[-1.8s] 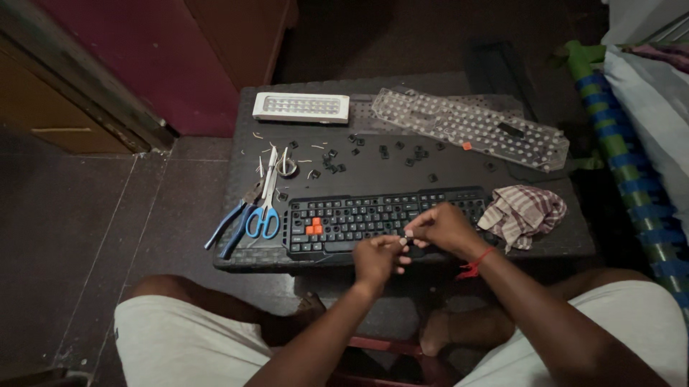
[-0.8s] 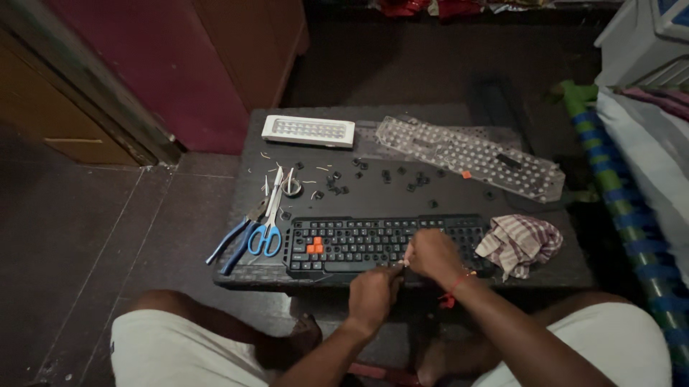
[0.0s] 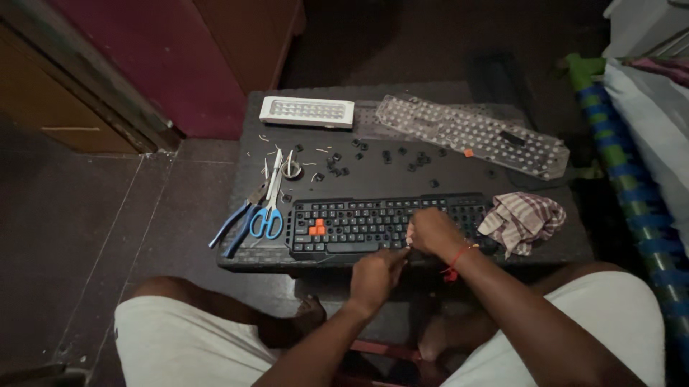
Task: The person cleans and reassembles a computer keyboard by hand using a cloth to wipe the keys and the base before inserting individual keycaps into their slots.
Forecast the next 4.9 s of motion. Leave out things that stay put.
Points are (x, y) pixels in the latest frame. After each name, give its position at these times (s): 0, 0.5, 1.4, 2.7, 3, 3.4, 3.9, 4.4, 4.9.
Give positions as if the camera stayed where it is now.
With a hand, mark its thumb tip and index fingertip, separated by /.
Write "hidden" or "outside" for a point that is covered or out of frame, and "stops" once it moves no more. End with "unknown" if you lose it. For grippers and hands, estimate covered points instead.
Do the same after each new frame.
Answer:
black keycap: (406, 252) (406, 252) (404, 253) (398, 248) (398, 249) (399, 245) (401, 248) (399, 245) (393, 243)
left hand: (403, 262)/(407, 250) (402, 262)/(406, 252) (402, 262)/(404, 254) (399, 251)/(399, 242) (401, 250)/(398, 242) (395, 246)/(397, 243) (397, 246)/(397, 247) (400, 251)/(399, 240) (404, 253)/(393, 236)
right hand: (412, 238)/(413, 236) (413, 233)/(411, 236) (415, 239)/(412, 236) (408, 245)/(410, 254) (406, 244)/(413, 251) (411, 243)/(411, 246) (405, 245)/(414, 253) (415, 245)/(427, 244) (421, 234)/(417, 232)

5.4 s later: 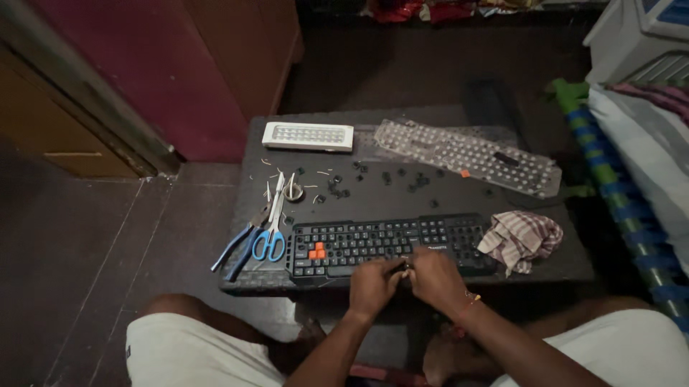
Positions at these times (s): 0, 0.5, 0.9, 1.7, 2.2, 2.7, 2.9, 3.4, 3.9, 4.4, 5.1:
black keycap: hidden hidden hidden hidden hidden hidden hidden hidden hidden (371, 193) (388, 231)
left hand: (403, 274)/(402, 257) (403, 274)/(400, 264) (401, 274)/(398, 260) (403, 277)/(399, 267) (402, 277)/(392, 262) (376, 258)/(367, 244) (373, 258)/(366, 244) (365, 193)/(354, 170) (382, 181)/(379, 177) (367, 181)/(376, 176) (369, 246)/(381, 218)
right hand: (411, 272)/(413, 267) (411, 265)/(408, 262) (416, 258)/(410, 256) (414, 262)/(412, 259) (421, 247)/(416, 249) (426, 244)/(429, 246) (410, 234)/(409, 226) (415, 201)/(423, 174) (408, 201)/(407, 185) (422, 193)/(421, 181) (394, 230)/(385, 223)

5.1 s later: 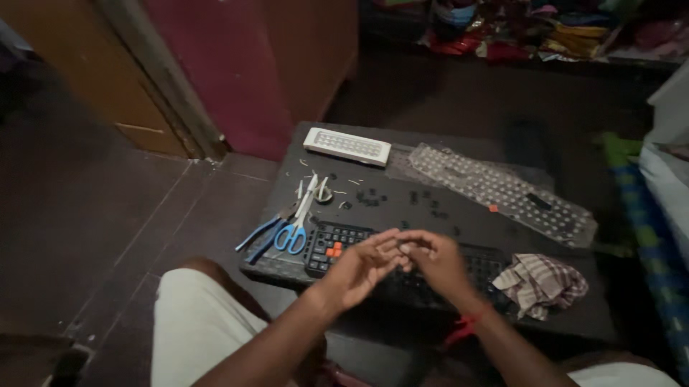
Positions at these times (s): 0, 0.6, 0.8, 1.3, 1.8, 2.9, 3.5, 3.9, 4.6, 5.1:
black keyboard with orange keys: (407, 263) (407, 263) (407, 263) (407, 263) (407, 263) (393, 258) (399, 258) (439, 260) outside (655, 171)
checked cloth: (540, 283) (540, 283) (540, 283) (513, 258) (513, 262) (560, 277) stops
black keycap: (401, 246) (394, 259) (393, 260) hidden hidden hidden hidden hidden hidden hidden
left hand: (380, 256)/(396, 233) (389, 265)/(389, 248) (388, 265)/(387, 246) (396, 267)/(392, 247) (405, 273)/(406, 256) (353, 243)/(347, 240) (325, 241)/(316, 240) (337, 217)/(330, 215) outside/(688, 235) (535, 251)/(537, 244)
right hand: (406, 246)/(399, 238) (394, 268)/(391, 251) (395, 267)/(390, 252) (506, 252)/(524, 246) (515, 264)/(531, 240) (433, 257)/(455, 233) (486, 244)/(487, 248) (562, 253)/(548, 252) (682, 289)/outside outside

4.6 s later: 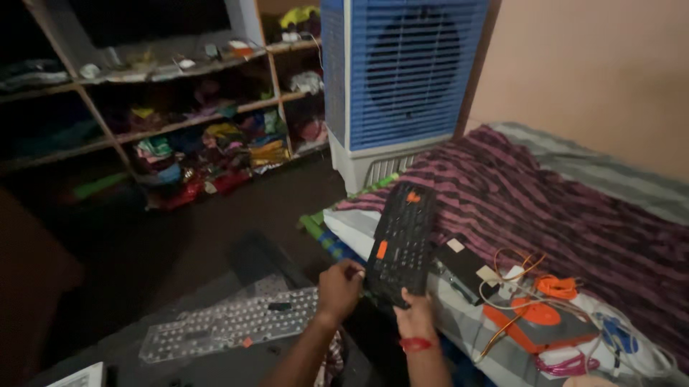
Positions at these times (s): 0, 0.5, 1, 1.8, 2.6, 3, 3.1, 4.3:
black keyboard with orange keys: (402, 243) (321, 237) (306, 283) (319, 269) (268, 324) (256, 353) (259, 330) outside
bunch of black keycaps: (178, 386) (178, 386) (201, 386) outside (178, 383) hidden hidden outside
left hand: (362, 271)/(360, 269) (289, 360)/(288, 352) outside outside/(210, 385) outside/(200, 378) (208, 382)/(207, 366) outside/(208, 374) outside
right hand: (403, 292)/(408, 280) (375, 265)/(372, 255) (380, 272)/(372, 262) (397, 269)/(386, 261) (350, 280)/(342, 284) (332, 293)/(323, 301) (339, 285)/(330, 292) (263, 338)/(253, 348)

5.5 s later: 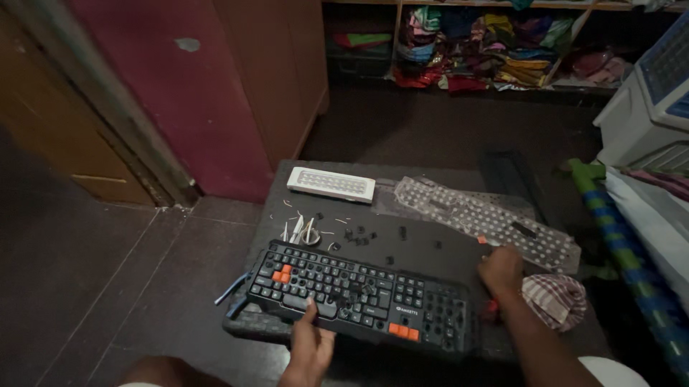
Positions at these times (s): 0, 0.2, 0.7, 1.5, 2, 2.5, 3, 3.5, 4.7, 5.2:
black keyboard with orange keys: (361, 300) (362, 300) (365, 302) (338, 324) (334, 319) (344, 318) (345, 317) (347, 318) (373, 302) (394, 303)
orange keycap: (481, 240) (481, 240) (481, 240) (481, 240) (481, 240) (481, 240) (432, 247) (380, 255) hidden hidden
second bunch of black keycaps: (356, 235) (356, 235) (356, 235) (354, 237) (350, 239) (377, 239) (368, 245) (381, 256) hidden hidden
left hand: (310, 299)/(314, 289) (313, 301)/(319, 290) (317, 302)/(321, 293) (293, 326)/(298, 315) (298, 321)/(300, 316) (304, 317)/(304, 311) (307, 314)/(312, 312) (309, 315)/(308, 306) (337, 301)/(341, 291) (337, 301)/(342, 290)
right hand: (481, 258)/(494, 257) (482, 251)/(491, 238) (439, 244)/(438, 237) (351, 265)/(351, 229) (340, 241)/(341, 236) (380, 242)/(379, 229) (356, 254)/(360, 245) (364, 267)/(373, 232) (381, 268)/(390, 280) (373, 304)/(383, 300)

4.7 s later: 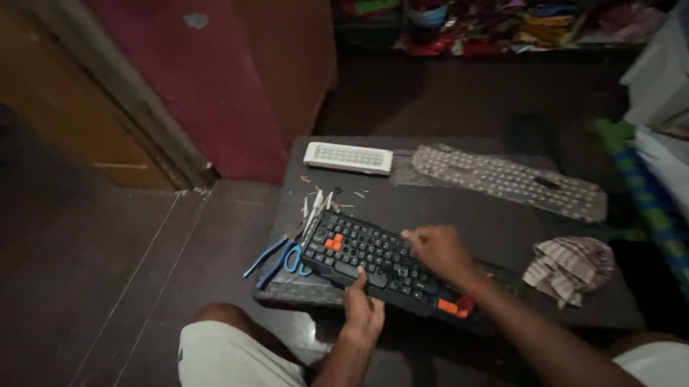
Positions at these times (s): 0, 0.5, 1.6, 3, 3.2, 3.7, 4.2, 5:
black keyboard with orange keys: (396, 268) (417, 268) (340, 284) (341, 280) (338, 266) (389, 268) (566, 254) outside
left hand: (361, 268)/(364, 259) (361, 268)/(365, 258) (287, 288)/(291, 281) (293, 281)/(302, 276) (291, 271)/(299, 265) (333, 255)/(339, 248) (507, 196)/(518, 194) (620, 229)/(600, 216)
right hand: (404, 233)/(413, 244) (399, 266)/(409, 261) (353, 214)/(347, 208) (347, 180)/(345, 187) (345, 220)/(354, 227) (449, 234)/(447, 225) outside/(658, 297) outside

